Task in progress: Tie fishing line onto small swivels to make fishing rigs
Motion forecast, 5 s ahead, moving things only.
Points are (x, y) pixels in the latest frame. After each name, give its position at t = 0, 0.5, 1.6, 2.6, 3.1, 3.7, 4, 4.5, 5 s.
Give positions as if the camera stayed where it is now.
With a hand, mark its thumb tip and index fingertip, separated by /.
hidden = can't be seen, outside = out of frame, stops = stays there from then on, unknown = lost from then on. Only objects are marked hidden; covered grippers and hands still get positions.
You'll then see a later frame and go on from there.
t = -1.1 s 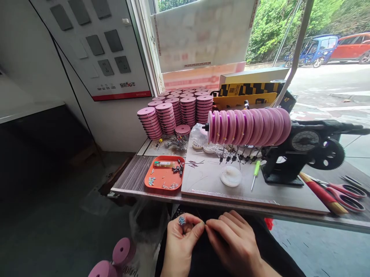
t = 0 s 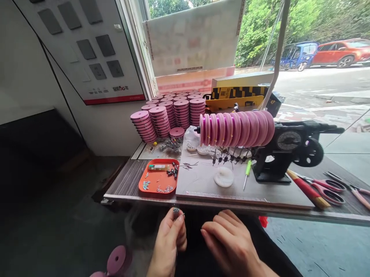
bundle of thin wires with blue-gray beads: (176, 212) (178, 215) (179, 221) hidden hidden (148, 185) (164, 213) (166, 215) (168, 215)
thin threading needle with fishing line: hidden hidden hidden hidden hidden hidden (195, 230) (191, 235) (190, 235)
left hand: (186, 212)/(182, 222) (188, 215)/(185, 224) (197, 224)/(194, 232) (146, 173)/(142, 186) (150, 180)/(149, 179) (168, 191)/(164, 189) (190, 222)/(182, 212) (192, 223)/(185, 211) (192, 223)/(186, 211)
right hand: (207, 228)/(205, 238) (201, 233)/(202, 248) (202, 229)/(196, 221) (201, 234)/(201, 250) (200, 235)/(195, 243) (204, 229)/(200, 235) (205, 234)/(200, 241) (202, 238)/(197, 249) (201, 236)/(197, 247)

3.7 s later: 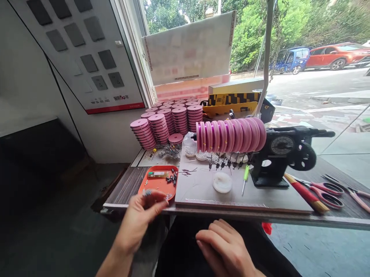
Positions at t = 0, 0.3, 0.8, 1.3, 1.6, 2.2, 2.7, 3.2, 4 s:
bundle of thin wires with blue-gray beads: (148, 194) (164, 222) (166, 224) (168, 225) (168, 225) (172, 235) (176, 232) (181, 226) (181, 229)
thin threading needle with fishing line: hidden (194, 239) (191, 245) (190, 245) (189, 246) (189, 228) (192, 228) (195, 228) (192, 233)
small silver-green swivel: hidden (186, 229) (188, 230) (188, 231) (188, 231) (193, 234) hidden hidden hidden
left hand: (167, 199)/(164, 197) (189, 231)/(181, 221) (192, 232)/(185, 220) (192, 232)/(186, 220) (190, 232)/(185, 220) (194, 236)/(186, 219) (198, 233)/(196, 242) (187, 225)/(190, 225) (191, 228)/(187, 241)
right hand: (203, 239)/(200, 245) (204, 243)/(200, 251) (201, 248)/(197, 259) (201, 246)/(197, 257) (200, 246)/(196, 257) (201, 237)/(200, 247) (201, 237)/(199, 245) (204, 236)/(202, 248) (199, 238)/(199, 250)

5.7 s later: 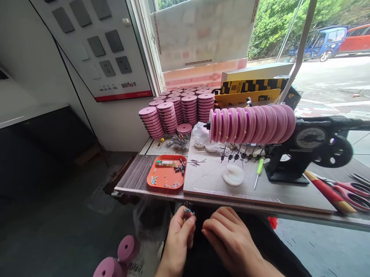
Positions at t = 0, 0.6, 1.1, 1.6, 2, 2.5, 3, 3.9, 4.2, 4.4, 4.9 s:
bundle of thin wires with blue-gray beads: (188, 212) (190, 213) (183, 218) (175, 222) (183, 211) (187, 213) (190, 214) (167, 216) (186, 211) (187, 212) (191, 215)
left hand: (196, 212)/(189, 223) (199, 219)/(191, 226) (201, 220)/(199, 225) (174, 200)/(172, 215) (191, 208)/(184, 221) (199, 215)/(192, 222) (201, 217)/(196, 226) (168, 195)/(168, 206) (194, 211)/(188, 225) (197, 213)/(189, 225) (198, 222)/(192, 227)
right hand: (207, 226)/(206, 237) (207, 224)/(205, 236) (209, 219)/(206, 221) (212, 234)/(218, 257) (212, 226)/(210, 237) (209, 225)/(209, 240) (212, 217)/(212, 232) (214, 233)/(218, 253) (210, 225)/(208, 237) (208, 226)/(207, 237) (210, 223)/(207, 235)

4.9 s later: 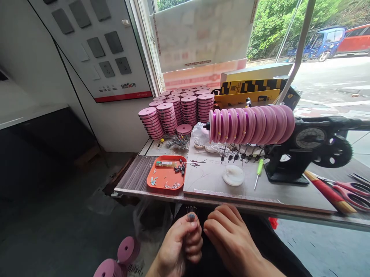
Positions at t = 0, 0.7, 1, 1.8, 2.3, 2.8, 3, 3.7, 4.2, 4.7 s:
bundle of thin wires with blue-gray beads: (191, 216) (190, 216) (190, 217) (147, 210) (182, 215) (172, 226) (164, 222) (174, 220) (181, 219) (182, 221)
left hand: (199, 223)/(192, 228) (197, 223)/(192, 228) (198, 224)/(193, 228) (159, 196)/(157, 213) (199, 227)/(195, 235) (187, 241)/(182, 246) (183, 230)/(181, 239) (174, 179)/(176, 179) (197, 224)/(197, 225) (197, 226)/(198, 225)
right hand: (210, 224)/(207, 236) (212, 228)/(210, 241) (214, 218)/(211, 230) (213, 230)/(213, 246) (216, 236)/(207, 241) (214, 193)/(200, 192) (191, 251)/(193, 258) (207, 220)/(206, 229) (211, 230)/(219, 244) (209, 230)/(216, 244)

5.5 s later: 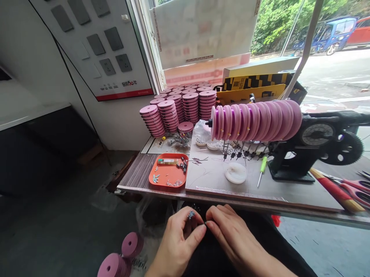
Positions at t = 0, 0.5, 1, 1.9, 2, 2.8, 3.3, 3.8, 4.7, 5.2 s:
bundle of thin wires with blue-gray beads: (191, 215) (181, 208) (190, 211) (191, 215) (191, 215) (192, 228) (160, 213) (185, 208) (184, 221) (177, 206)
left hand: (207, 226)/(203, 232) (194, 212)/(193, 222) (199, 212)/(193, 223) (198, 214)/(197, 226) (198, 214)/(198, 226) (201, 222)/(204, 231) (163, 194)/(164, 208) (194, 209)/(189, 218) (199, 219)/(201, 223) (182, 205)/(182, 208)
right hand: (207, 221)/(210, 233) (208, 223)/(211, 234) (207, 223)/(209, 236) (207, 222)/(209, 234) (207, 221)/(209, 234) (210, 217)/(211, 229) (215, 231)/(221, 256) (209, 220)/(205, 231) (206, 222)/(201, 211) (210, 224)/(206, 234)

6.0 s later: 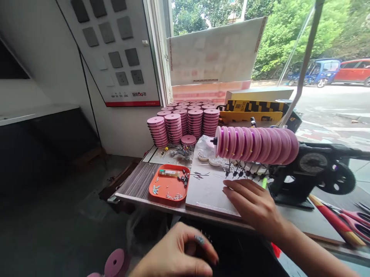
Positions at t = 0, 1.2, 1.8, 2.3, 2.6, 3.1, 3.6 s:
bundle of thin wires with blue-gray beads: (199, 239) (175, 237) (200, 224) (197, 226) (192, 227) (191, 230) (200, 242)
thin threading needle with fishing line: hidden hidden (246, 181) (224, 210) (206, 234) (208, 234) (209, 231)
left hand: (216, 262)/(213, 254) (190, 254)/(185, 258) (209, 236)/(212, 238) (202, 228)/(204, 232) (202, 228)/(198, 237) (200, 228)/(194, 240) (203, 238)/(202, 248)

